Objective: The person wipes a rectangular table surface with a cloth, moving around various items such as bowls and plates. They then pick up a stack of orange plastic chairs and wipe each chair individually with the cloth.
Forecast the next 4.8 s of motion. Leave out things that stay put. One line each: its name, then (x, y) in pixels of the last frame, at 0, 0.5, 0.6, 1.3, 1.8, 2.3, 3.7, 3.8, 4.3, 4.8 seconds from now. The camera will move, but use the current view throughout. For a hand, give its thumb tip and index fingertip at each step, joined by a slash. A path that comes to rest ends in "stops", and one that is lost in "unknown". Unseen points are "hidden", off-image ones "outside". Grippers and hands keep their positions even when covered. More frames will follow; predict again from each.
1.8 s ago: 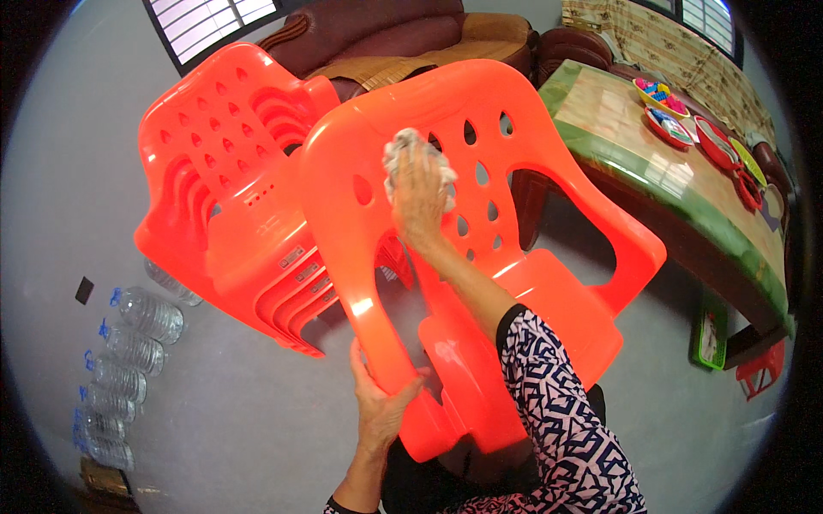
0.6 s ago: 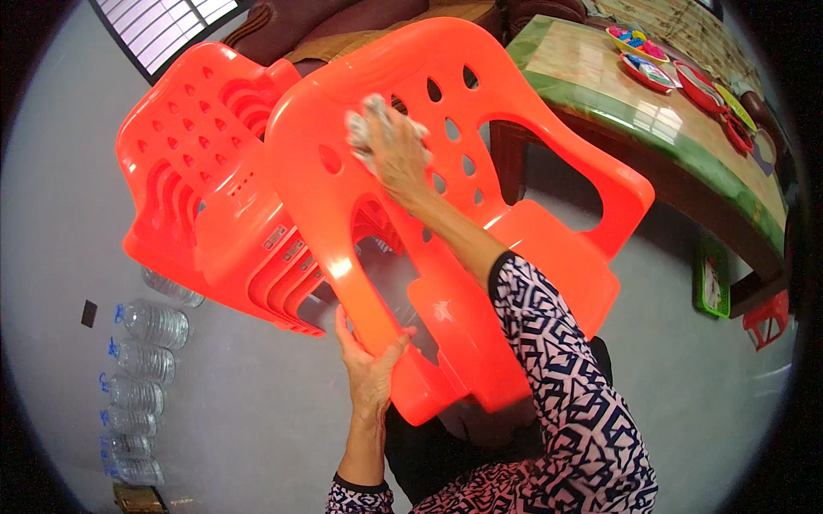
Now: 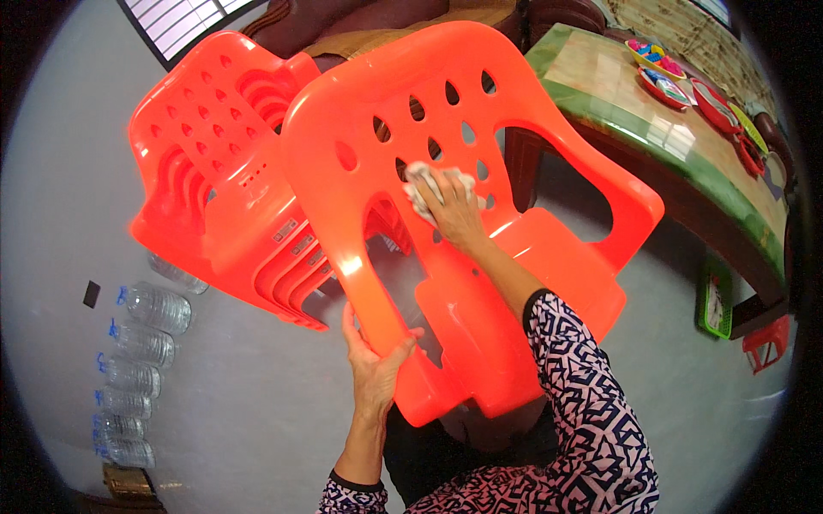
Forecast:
white cleaning cloth: (440, 190) (431, 116) (444, 133) (432, 202) (390, 177) (411, 172) (474, 169) (479, 192) (446, 279) (511, 228)
left hand: (414, 337)/(362, 299) (411, 336)/(358, 299) (412, 338)/(359, 299) (411, 332)/(362, 297) (417, 333)/(367, 297) (414, 330)/(358, 294) (422, 297)/(377, 270) (422, 295)/(377, 268) (412, 287)/(372, 262) (413, 291)/(375, 263)
right hand: (434, 204)/(424, 177) (423, 127)/(417, 98) (428, 143)/(422, 113) (426, 209)/(430, 180) (386, 198)/(374, 171) (412, 184)/(402, 156) (467, 184)/(473, 158) (475, 198)/(481, 175) (437, 285)/(440, 269) (498, 229)/(504, 209)

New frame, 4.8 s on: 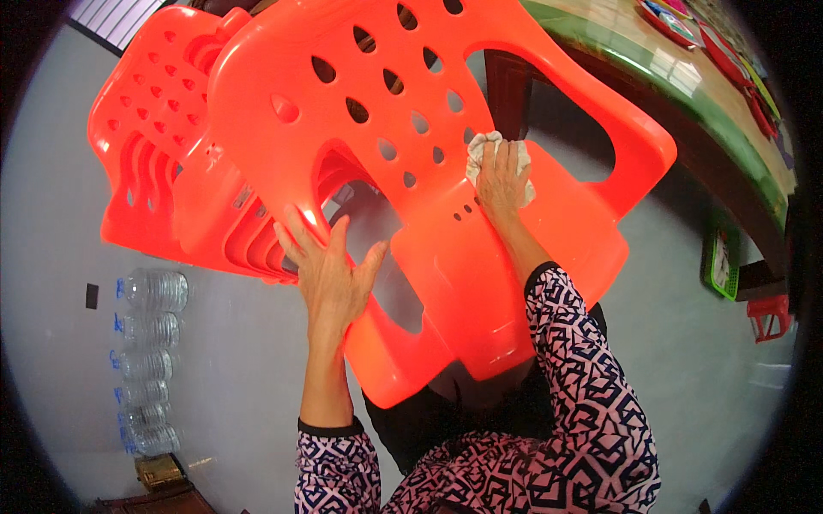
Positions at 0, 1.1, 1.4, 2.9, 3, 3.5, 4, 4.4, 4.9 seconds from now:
orange plastic armchair: (442, 180) (456, 178) (455, 179) (479, 175) (480, 175) (478, 188) (489, 210) (455, 190) (452, 191)
white cleaning cloth: (498, 164) (563, 213) (560, 290) (638, 129) (648, 130) (639, 305) (615, 330) (612, 202) (608, 91)
left hand: (382, 250)/(338, 222) (377, 239)/(335, 214) (365, 238)/(326, 211) (356, 313)/(335, 284) (355, 309)/(341, 284) (279, 266)/(278, 240) (498, 314)/(488, 284) (528, 338)/(519, 296) (530, 339)/(520, 296)
right hand: (484, 165)/(489, 143) (546, 216)/(550, 199) (543, 289)/(557, 265) (634, 136)/(637, 109) (642, 140)/(643, 117) (621, 327)/(642, 275) (602, 359)/(599, 334) (587, 235)/(577, 210) (579, 122)/(571, 85)

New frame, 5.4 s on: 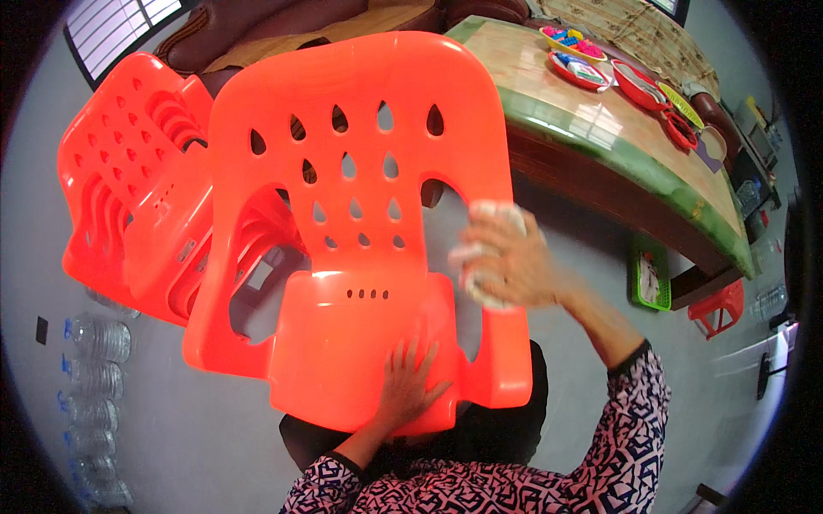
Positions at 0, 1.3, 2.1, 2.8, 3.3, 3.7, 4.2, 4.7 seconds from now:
orange plastic armchair: (364, 254) (372, 256) (370, 261) (371, 260) (365, 266) (374, 256) (383, 267) (379, 266)
white cleaning cloth: (492, 252) (531, 297) (505, 264) (543, 372) (563, 310) (512, 316) (485, 325) (478, 337)
left hand: (451, 382)/(436, 343) (452, 378)/(438, 339) (450, 382)/(435, 341) (460, 379)/(444, 339) (483, 379)/(468, 324) (469, 355)/(459, 306) (453, 368)/(446, 317) (406, 388)/(408, 348)
right hand: (482, 279)/(462, 259) (536, 279)/(529, 254) (489, 271)/(478, 248) (516, 382)/(551, 353) (552, 311)/(576, 294) (492, 331)/(520, 301) (479, 326)/(501, 312) (478, 344)/(486, 332)

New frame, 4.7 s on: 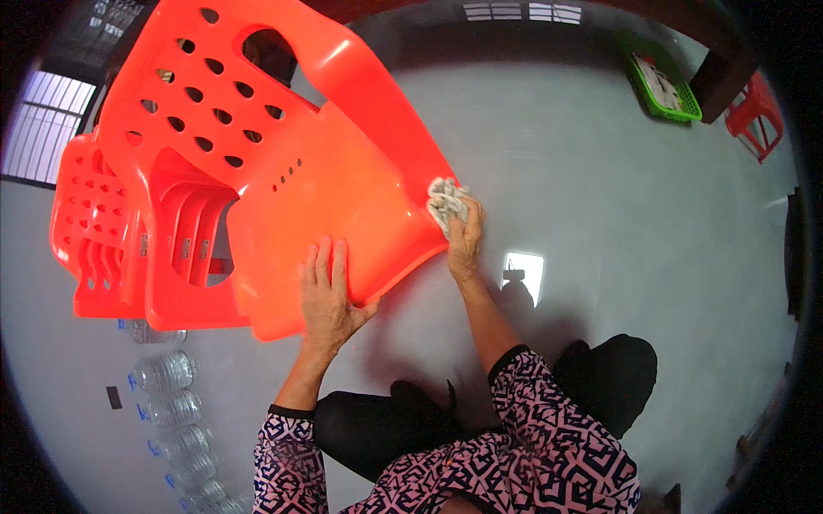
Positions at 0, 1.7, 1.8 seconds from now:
orange plastic armchair: (267, 164) (287, 174) (287, 175)
white cleaning cloth: (447, 206) (467, 193) (466, 193)
left hand: (373, 296)/(340, 241) (259, 317)/(257, 302) (255, 316)/(251, 303)
right hand: (451, 214)/(457, 196) (465, 209)/(477, 191) (464, 206)/(475, 188)

